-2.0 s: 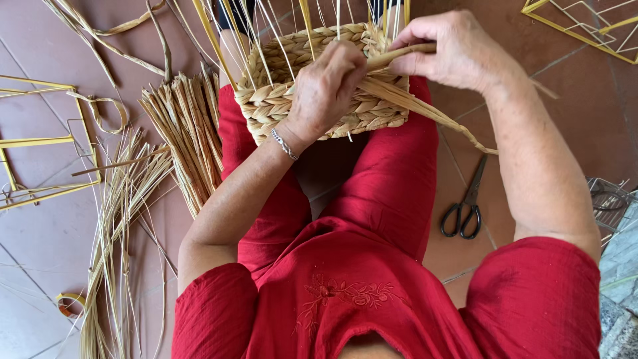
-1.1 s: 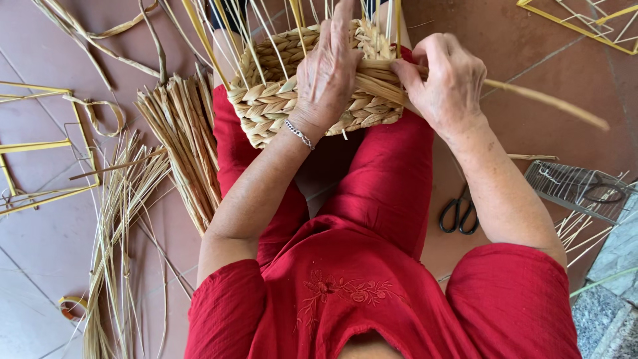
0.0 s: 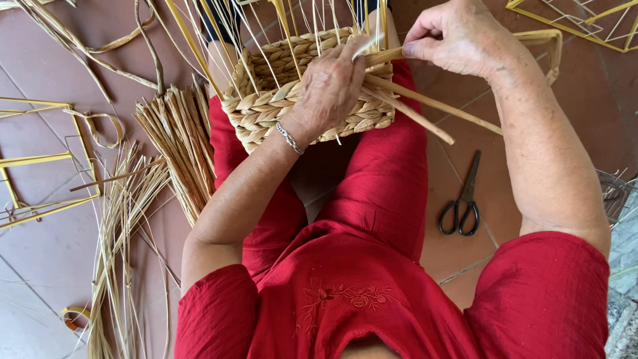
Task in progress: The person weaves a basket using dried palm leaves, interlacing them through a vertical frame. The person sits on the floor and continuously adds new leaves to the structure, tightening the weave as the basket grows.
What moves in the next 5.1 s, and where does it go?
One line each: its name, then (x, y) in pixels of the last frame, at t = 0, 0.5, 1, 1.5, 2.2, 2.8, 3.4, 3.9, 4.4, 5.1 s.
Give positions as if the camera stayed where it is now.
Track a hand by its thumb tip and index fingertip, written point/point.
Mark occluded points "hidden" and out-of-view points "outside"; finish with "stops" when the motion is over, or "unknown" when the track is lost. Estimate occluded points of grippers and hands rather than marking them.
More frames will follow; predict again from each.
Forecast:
woven basket on wire frame: (305, 85) (307, 87) (302, 88) (300, 90) (304, 88) (312, 79) (287, 91) (297, 83) (289, 86) (305, 87)
dried leaf strip with kinked tip: (513, 38) (480, 77) (466, 66) (499, 66) (420, 114) (409, 101) (408, 119) (489, 49) (428, 90) (357, 83)
slender dried leaf strip: (439, 106) (403, 92) (411, 102) (373, 23) (423, 39) (439, 48) (436, 71) hidden hidden (323, 145)
left hand: (360, 63)/(361, 46) (359, 58)/(353, 45) (367, 59)/(372, 53) (363, 56)/(353, 29) (370, 47)/(376, 30) (204, 129)/(204, 120) (360, 67)/(357, 49) (360, 50)/(361, 68) (360, 51)/(349, 71) (232, 97)/(230, 101)
right hand: (404, 47)/(408, 43) (379, 69)/(401, 62) (399, 111)/(408, 97) (416, 27)/(420, 22) (415, 17)/(397, 32) (454, 28)/(431, 42) (471, 58)/(433, 56) (433, 44)/(445, 40) (384, 54)/(392, 68) (359, 81)/(380, 81)

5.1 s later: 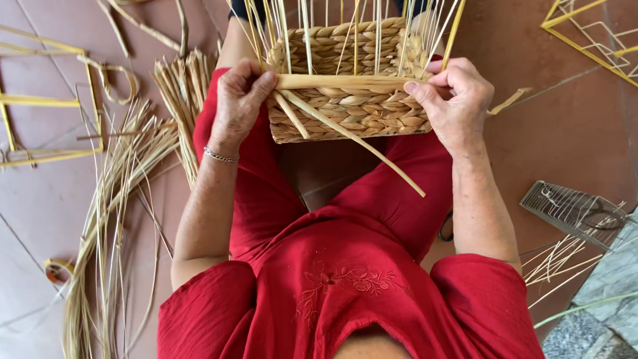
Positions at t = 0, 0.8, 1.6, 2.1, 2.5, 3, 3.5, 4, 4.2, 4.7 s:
woven basket on wire frame: (351, 78) (351, 78) (357, 79) (358, 78) (351, 80) (356, 83) (352, 81) (331, 88) (334, 81) (295, 90)
dried leaf strip with kinked tip: (399, 84) (385, 83) (374, 87) (436, 111) (439, 118) (411, 140) (373, 120) (380, 124) (377, 120) (315, 119)
slender dried leaf strip: (354, 140) (363, 146) (360, 153) (363, 155) (340, 97) (382, 109) (332, 85) (366, 90) (363, 85) (339, 93)
left hand: (273, 73)/(270, 77) (299, 84)/(303, 53) (306, 93)/(301, 89) (317, 75)/(315, 58) (311, 96)/(327, 78) (338, 103)/(332, 86) (321, 97)/(310, 93) (301, 82)/(278, 53) (193, 89)/(189, 87) (199, 125)/(199, 125)
right hand: (407, 83)/(427, 86) (377, 89)/(388, 87) (347, 92)/(367, 85) (323, 126)/(350, 115) (341, 90)/(342, 87) (354, 93)/(355, 95) (342, 80)/(358, 84) (399, 98)/(415, 99) (410, 103)/(424, 95) (316, 118)/(318, 115)

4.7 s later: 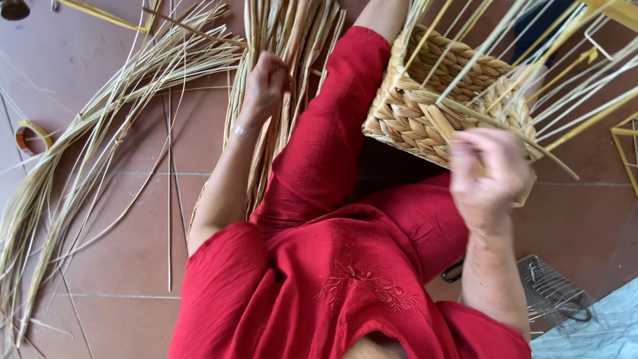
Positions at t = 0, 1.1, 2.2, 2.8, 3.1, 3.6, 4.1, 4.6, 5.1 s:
woven basket on wire frame: (454, 100) (495, 114) (474, 111) (482, 113) (484, 112) (479, 110) (482, 111) (478, 114) (473, 114)
dried leaf strip with kinked tip: (449, 135) (471, 152) (473, 145) hidden hidden hidden hidden hidden hidden
slender dried leaf strip: (503, 128) (559, 133) (544, 142) (524, 178) (533, 182) hidden hidden hidden hidden
long dried leaf strip: (274, 75) (545, 158) (516, 151) (515, 124) (586, 152) (541, 153) (554, 160) (515, 74) (524, 86)
left hand: (281, 66)/(282, 67) (447, 103)/(451, 96) (454, 95)/(479, 87) (487, 119)/(476, 107) (470, 133)/(480, 117) (477, 101)/(493, 69) (461, 124)/(488, 114) (485, 96)/(476, 90) (477, 114)/(481, 107)
right hand: (458, 136)/(463, 135) (514, 141)/(531, 151) (492, 157)/(505, 145) (536, 129)/(525, 135) (490, 121)/(508, 123) (511, 139)/(523, 142) (542, 165)/(559, 163) (513, 107)/(514, 91) (520, 109)/(524, 83)

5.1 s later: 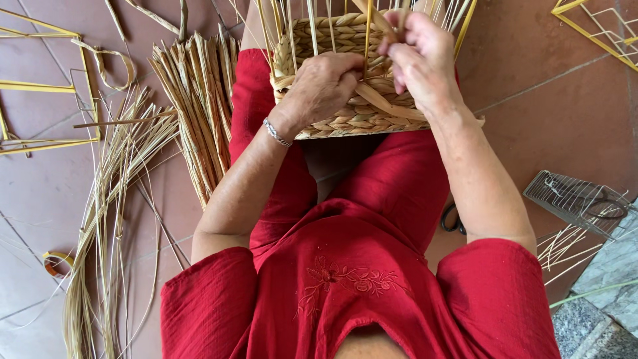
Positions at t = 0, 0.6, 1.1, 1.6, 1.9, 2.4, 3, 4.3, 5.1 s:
long dried leaf strip: (384, 25) (445, 45) (477, 81) (500, 107) (501, 115) (418, 99) hidden hidden hidden
left hand: (356, 73)/(359, 64) (377, 66)/(357, 74) (376, 67)/(356, 76) (361, 66)/(358, 66) (369, 59)/(368, 57) (374, 107)/(386, 76) (372, 91)/(372, 88) (402, 94)/(404, 78) (395, 84)/(393, 71)
right hand: (394, 47)/(383, 22) (461, 54)/(444, 75) (499, 85)/(479, 93) (533, 102)/(529, 95) (407, 137)/(423, 123) (437, 69)/(438, 75) (394, 70)/(423, 62) (428, 59)/(429, 64) (412, 71)/(433, 74)

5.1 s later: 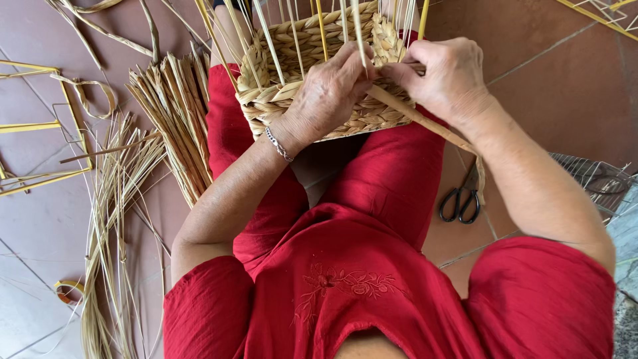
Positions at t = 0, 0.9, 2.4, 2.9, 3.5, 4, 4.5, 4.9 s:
woven basket on wire frame: (327, 74) (325, 76) (328, 84) (321, 82) stops
long dried leaf strip: hidden hidden (434, 70) (445, 58) (457, 44) (457, 53) hidden hidden
long golden dried leaf strip: hidden (190, 147) (530, 177) (517, 122) (537, 99) (503, 100) (430, 112) (473, 122)
left hand: (367, 84)/(362, 72) (203, 129)/(188, 130) (336, 104)/(335, 84) (358, 87)/(351, 82) (359, 85)/(353, 81) (361, 72)/(368, 36) (387, 101)/(366, 91) (379, 71)/(372, 64)
right hand: (384, 69)/(408, 69) (399, 66)/(416, 77) (597, 53)/(599, 42) (404, 84)/(417, 82) (368, 85)/(387, 80) (401, 108)/(417, 105) (425, 44)/(443, 53) (416, 70)/(427, 48)

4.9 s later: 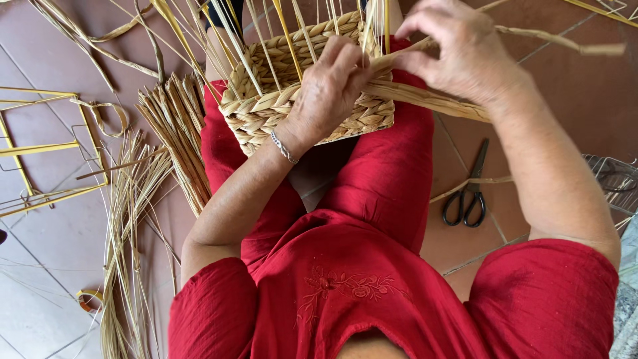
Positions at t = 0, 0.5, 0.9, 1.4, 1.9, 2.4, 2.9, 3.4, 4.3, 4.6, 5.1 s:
long golden dried leaf strip: (464, 110) (463, 122) (459, 108) (387, 5) (381, 22) (404, 48) (396, 17) (395, 9) (500, 52) (525, 56) (535, 52)
left hand: (366, 66)/(358, 59) (368, 55)/(357, 30) (375, 71)/(381, 57) (355, 60)/(357, 42) (373, 71)/(373, 68) (376, 62)/(377, 63) (381, 54)/(374, 51) outside (328, 28)/(330, 38) (378, 65)/(375, 62) (375, 54)/(377, 63)
right hand: (402, 62)/(411, 40) (402, 69)/(414, 66) (424, 123)/(435, 103) (401, 66)/(398, 62) (396, 17)/(386, 10) (407, 1)/(395, 25) (404, 30)/(393, 51) (414, 35)/(401, 49) (512, 42)/(512, 40) (540, 49)/(531, 46) (457, 86)/(444, 87)

